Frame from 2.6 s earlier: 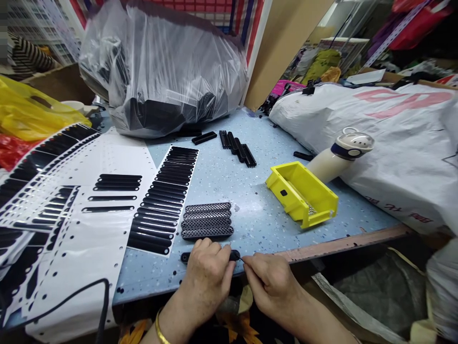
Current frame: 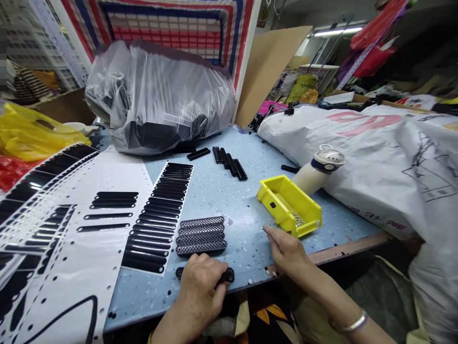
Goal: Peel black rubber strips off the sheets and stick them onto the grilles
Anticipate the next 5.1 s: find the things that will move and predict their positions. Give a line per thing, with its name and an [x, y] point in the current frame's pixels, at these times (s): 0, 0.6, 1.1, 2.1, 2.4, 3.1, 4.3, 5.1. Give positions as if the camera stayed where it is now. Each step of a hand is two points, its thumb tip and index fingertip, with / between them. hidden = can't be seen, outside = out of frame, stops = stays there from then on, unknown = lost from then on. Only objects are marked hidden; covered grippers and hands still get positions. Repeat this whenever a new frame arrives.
left hand: [221, 278]/[230, 272] [221, 279]/[230, 272] [216, 277]/[222, 262] [180, 276]/[186, 266] [181, 277]/[187, 262] [179, 278]/[188, 262] [179, 281]/[186, 272] [178, 280]/[185, 274]
right hand: [270, 234]/[260, 230] [235, 272]/[240, 293] [226, 270]/[236, 281] [225, 269]/[237, 287] unknown

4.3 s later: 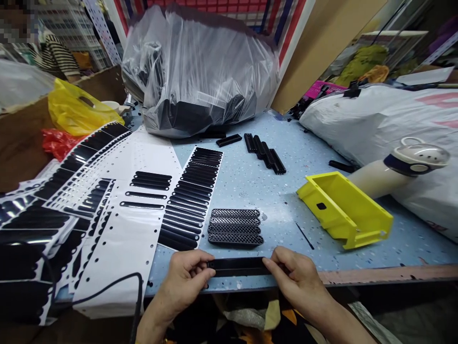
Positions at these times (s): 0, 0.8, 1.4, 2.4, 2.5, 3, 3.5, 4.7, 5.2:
black oblong grille with rubber strip: [238, 267] [239, 266] [240, 266] [247, 287] [243, 281] [259, 294] [240, 285] [226, 282] [199, 298]
white backing sheet with strips: [129, 235] [129, 235] [129, 235] [129, 235] [129, 235] [129, 235] [129, 235] [129, 235] [142, 241]
left hand: [211, 270]/[217, 262] [210, 269]/[217, 265] [210, 270]/[216, 265] [227, 283]/[238, 266] [249, 299]/[270, 281] [233, 294]/[254, 268] [190, 275]/[196, 259] [210, 254]/[216, 247] [155, 260]/[139, 231]
right hand: [265, 255]/[281, 275] [263, 254]/[283, 272] [264, 254]/[283, 271] [259, 254]/[274, 275] [258, 256]/[270, 274] [258, 256]/[268, 273] [257, 257]/[266, 271] unknown

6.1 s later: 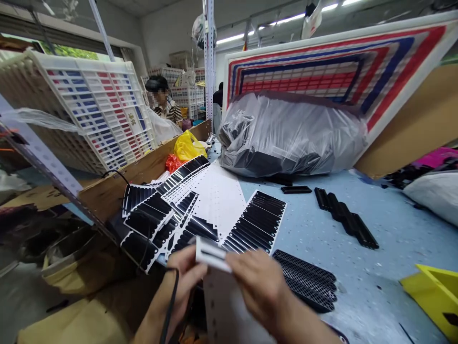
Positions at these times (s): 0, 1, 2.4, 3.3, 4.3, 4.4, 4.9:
white backing sheet with strips: [218, 268] [231, 240] [238, 241] stops
black rubber strip: [221, 232] [226, 252] [312, 322] [321, 324] [321, 296] [321, 294] [309, 303]
black oblong mesh grille: [304, 297] [304, 297] [304, 297] [304, 297] [295, 296] [296, 295] [306, 311]
left hand: [211, 260]/[214, 254] [220, 249]/[224, 251] [293, 291]/[284, 297] [296, 296]/[291, 290] [274, 283]/[275, 279] [276, 284]/[277, 280] [279, 291]/[287, 288]
right hand: [238, 268]/[220, 259] [231, 256]/[226, 248] unknown

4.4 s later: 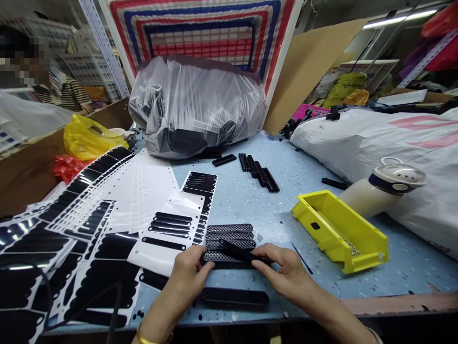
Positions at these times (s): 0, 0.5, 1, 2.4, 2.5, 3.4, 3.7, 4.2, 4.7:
black rubber strip: [241, 251] [232, 267] stops
black oblong mesh grille: [229, 258] [234, 271] stops
left hand: [207, 262]/[209, 257] [207, 271]/[215, 262] [209, 270]/[215, 262] [210, 257]/[212, 265] [211, 256]/[212, 265] [212, 259]/[213, 269] [211, 252]/[211, 260] [214, 259]/[216, 265] [214, 260]/[216, 268]
right hand: [256, 261]/[252, 261] [255, 270]/[245, 263] [250, 267]/[241, 264] [250, 269]/[246, 279] [250, 270]/[245, 279] [249, 268]/[251, 284] [249, 269]/[250, 283] [249, 269]/[249, 283] [248, 271]/[242, 270]

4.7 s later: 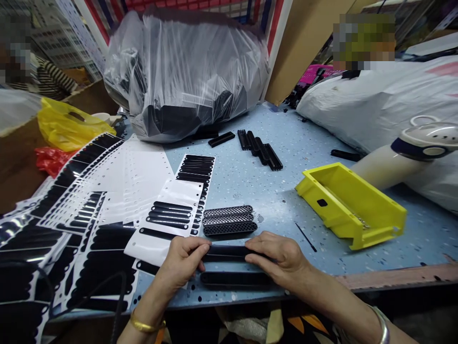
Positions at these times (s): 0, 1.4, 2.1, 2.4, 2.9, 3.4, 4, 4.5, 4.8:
left hand: [211, 245]/[214, 250] [212, 246]/[213, 249] [210, 247]/[213, 255] [210, 246]/[213, 258] [209, 246]/[214, 254] [209, 247]/[213, 258] [210, 245]/[216, 255] [202, 244]/[211, 252] [161, 260]/[168, 237]
right hand: [247, 253]/[241, 252] [253, 249]/[243, 252] [273, 248]/[264, 243] [241, 251]/[253, 248] [242, 229]/[259, 249] [247, 240]/[263, 253] [232, 244]/[241, 250] [254, 224]/[258, 244] [290, 221]/[288, 237]

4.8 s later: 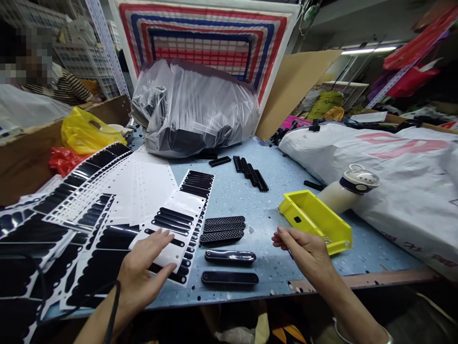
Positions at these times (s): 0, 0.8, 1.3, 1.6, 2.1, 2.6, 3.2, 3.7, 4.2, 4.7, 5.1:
white backing sheet with strips: [167, 230] [163, 245] [154, 254] [158, 253] [154, 217] stops
black rubber strip: [165, 238] [165, 238] [165, 238] [199, 234] [266, 228] [230, 260] [221, 249] [235, 249] [235, 248] [232, 252] [237, 230]
black oblong mesh grille: [230, 258] [230, 258] [230, 258] [230, 258] [230, 258] [230, 258] [230, 258] [230, 258] [230, 258] [227, 264] [230, 267]
left hand: [167, 258]/[174, 238] [111, 269]/[124, 267] [136, 278]/[143, 275] [145, 285]/[146, 278] [125, 232]/[119, 227] [218, 242]/[212, 241] [212, 231]/[209, 229] [212, 246]/[202, 263] [203, 240]/[197, 260] [207, 256]/[209, 260] [202, 243]/[207, 241]
right hand: [273, 226]/[272, 241] [189, 263]/[167, 265] [158, 299]/[156, 286] [158, 270]/[163, 284] [289, 238]/[282, 231] [256, 274]/[241, 266] [232, 247]/[226, 254] [247, 252]/[241, 251] [248, 251]/[241, 250] [242, 254]/[237, 258] [248, 232]/[245, 232]

